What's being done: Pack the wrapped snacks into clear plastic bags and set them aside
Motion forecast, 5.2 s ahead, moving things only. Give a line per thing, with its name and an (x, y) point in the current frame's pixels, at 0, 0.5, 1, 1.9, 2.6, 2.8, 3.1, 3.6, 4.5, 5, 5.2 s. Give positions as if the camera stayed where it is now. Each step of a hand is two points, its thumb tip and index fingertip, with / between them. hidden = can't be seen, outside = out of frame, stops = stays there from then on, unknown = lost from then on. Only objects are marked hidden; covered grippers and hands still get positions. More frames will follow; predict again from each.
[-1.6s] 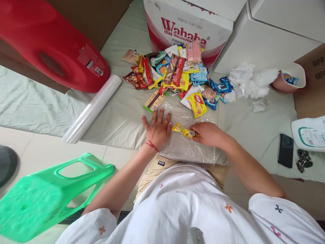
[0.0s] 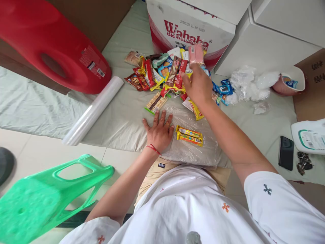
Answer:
yellow snack bars: (189, 136) (189, 136) (189, 136) (189, 136) (189, 136) (189, 136) (189, 136) (189, 136) (189, 136) (189, 136) (206, 143)
red snack sticks: (178, 72) (179, 63) (185, 134) (184, 134) (190, 135) (190, 135) (190, 135) (190, 135) (190, 135) (190, 135) (194, 144)
clear plastic sheet: (194, 139) (194, 139) (194, 139) (194, 139) (192, 138) (193, 138) (194, 137) (194, 142) (189, 149) (191, 154) (196, 155)
left hand: (173, 126)/(172, 115) (173, 126)/(172, 115) (173, 126)/(172, 115) (173, 126)/(172, 115) (168, 123)/(167, 116) (170, 119)/(172, 107) (181, 116)/(173, 101) (170, 125)/(169, 123) (158, 139)/(155, 145) (193, 136)/(204, 128) (202, 137)/(199, 113)
right hand: (182, 72)/(188, 68) (181, 78)/(186, 69) (187, 144)/(187, 130) (190, 141)/(187, 133) (204, 122)/(206, 119) (207, 122)/(208, 121) (208, 121)/(208, 123) (214, 130)/(214, 130) (210, 149)/(204, 148) stops

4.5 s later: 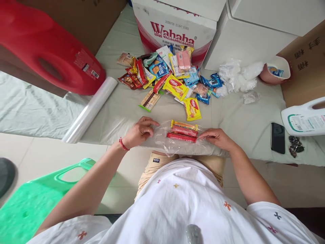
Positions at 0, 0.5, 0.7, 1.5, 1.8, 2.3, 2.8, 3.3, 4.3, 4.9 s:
yellow snack bars: (184, 126) (184, 126) (193, 128) (185, 125) (175, 124) (183, 125) (190, 128) (188, 126) stops
red snack sticks: (182, 135) (182, 135) (188, 135) (181, 134) (177, 133) (175, 132) (182, 134) (188, 135) (186, 145) (188, 141)
clear plastic sheet: (182, 138) (185, 143) (188, 143) (188, 141) (181, 141) (179, 139) (186, 138) stops
left hand: (153, 132)/(151, 138) (184, 124)/(193, 115) (195, 126)/(190, 105) (163, 127)/(164, 127) (166, 133)/(166, 124) (154, 127)/(155, 127) (187, 133)/(193, 133) (181, 134)/(190, 134) (182, 146)/(190, 134) (184, 143)/(189, 132)
right hand: (203, 138)/(199, 138) (204, 137)/(198, 140) (206, 137)/(198, 140) (185, 135)/(184, 118) (181, 127)/(176, 126) (176, 137)/(171, 135) (177, 143)/(172, 140) (193, 150)/(193, 139) (192, 157)/(194, 151) (194, 153)/(192, 151)

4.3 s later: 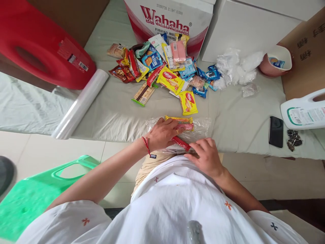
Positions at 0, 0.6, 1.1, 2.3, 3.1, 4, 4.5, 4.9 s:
yellow snack bars: (182, 121) (183, 120) (182, 121) (181, 121) (173, 120) (169, 122) (163, 123) (169, 122)
red snack sticks: (182, 140) (183, 136) (184, 136) (184, 129) (174, 130) (169, 130) (163, 132) (171, 130)
clear plastic sheet: (183, 134) (183, 134) (183, 135) (182, 133) (176, 132) (168, 130) (166, 130) (190, 125)
left hand: (177, 141)/(185, 128) (179, 138)/(185, 127) (179, 137)/(184, 127) (181, 131)/(182, 130) (168, 128)/(182, 119) (146, 124)/(143, 123) (155, 126)/(154, 128) (165, 123)/(166, 126)
right hand: (187, 153)/(190, 146) (190, 148)/(188, 146) (185, 151)/(182, 151) (183, 157)/(177, 156) (178, 117)/(177, 118) (176, 119)/(177, 120) (168, 128)/(163, 122) (166, 129)/(162, 123)

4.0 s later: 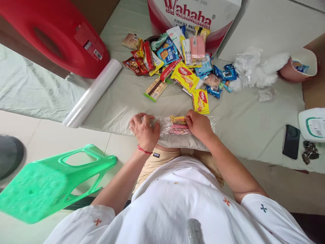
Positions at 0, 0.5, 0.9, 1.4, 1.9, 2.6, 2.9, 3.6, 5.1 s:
yellow snack bars: (179, 120) (174, 120) (180, 120) (186, 120) (187, 120) (186, 120) (186, 120) (190, 117) (184, 125)
red snack sticks: (179, 128) (174, 130) (182, 129) (190, 128) (191, 129) (192, 128) (192, 128) hidden (194, 121)
clear plastic sheet: (178, 128) (176, 129) (203, 125) (194, 126) (195, 126) (193, 125) (190, 125) (191, 121) (188, 123)
left hand: (156, 120)/(153, 119) (165, 123)/(163, 125) (177, 121)/(177, 125) (183, 128)/(184, 123) (182, 128)/(184, 123) (183, 128)/(184, 122) (183, 128)/(185, 124) (184, 128)/(188, 123) (190, 118)/(187, 111)
right hand: (187, 117)/(187, 119) (180, 127)/(175, 120) (176, 128)/(172, 121) (209, 111)/(213, 106) (210, 137)/(215, 119) (206, 121)/(210, 122) (201, 115)/(206, 121) (180, 135)/(178, 125) (191, 129)/(191, 123)

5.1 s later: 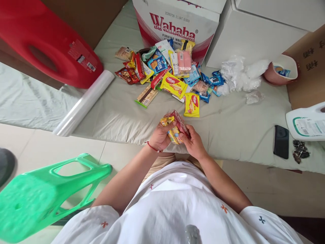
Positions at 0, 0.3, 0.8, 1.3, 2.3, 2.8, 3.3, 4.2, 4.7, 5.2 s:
yellow snack bars: (172, 129) (175, 136) (264, 112) (280, 69) stops
red snack sticks: (181, 125) (182, 128) (273, 108) (286, 69) stops
clear plastic sheet: (176, 127) (178, 132) (267, 111) (282, 69) stops
clear plastic sheet: (254, 98) (254, 98) (254, 98) (234, 109) (196, 130) (195, 137) (189, 132) (186, 128) (188, 131) (193, 128)
left hand: (177, 122)/(175, 115) (177, 127)/(176, 119) (160, 128)/(162, 127) (164, 132)/(168, 131) (200, 133)/(195, 137) (185, 133)/(181, 136) (190, 148)/(188, 141) (183, 131)/(181, 134) (184, 134)/(181, 131) (176, 130)/(171, 126)
right hand: (180, 133)/(181, 127) (184, 137)/(183, 131) (275, 106)/(278, 117) unknown

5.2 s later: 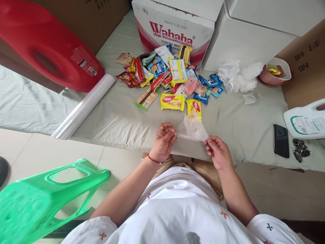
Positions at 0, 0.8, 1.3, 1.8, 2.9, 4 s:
clear plastic sheet: (193, 129) (191, 138) (200, 140) (188, 132) (193, 135) (185, 138)
left hand: (177, 130)/(171, 126) (170, 133)/(169, 131) (185, 126)/(190, 126) (188, 128)/(180, 129) (153, 115)/(165, 122) (158, 130)/(154, 119)
right hand: (209, 138)/(209, 140) (205, 129)/(206, 130) (213, 132)/(211, 131) (203, 137)/(199, 139) (225, 137)/(226, 138) (204, 120)/(207, 121)

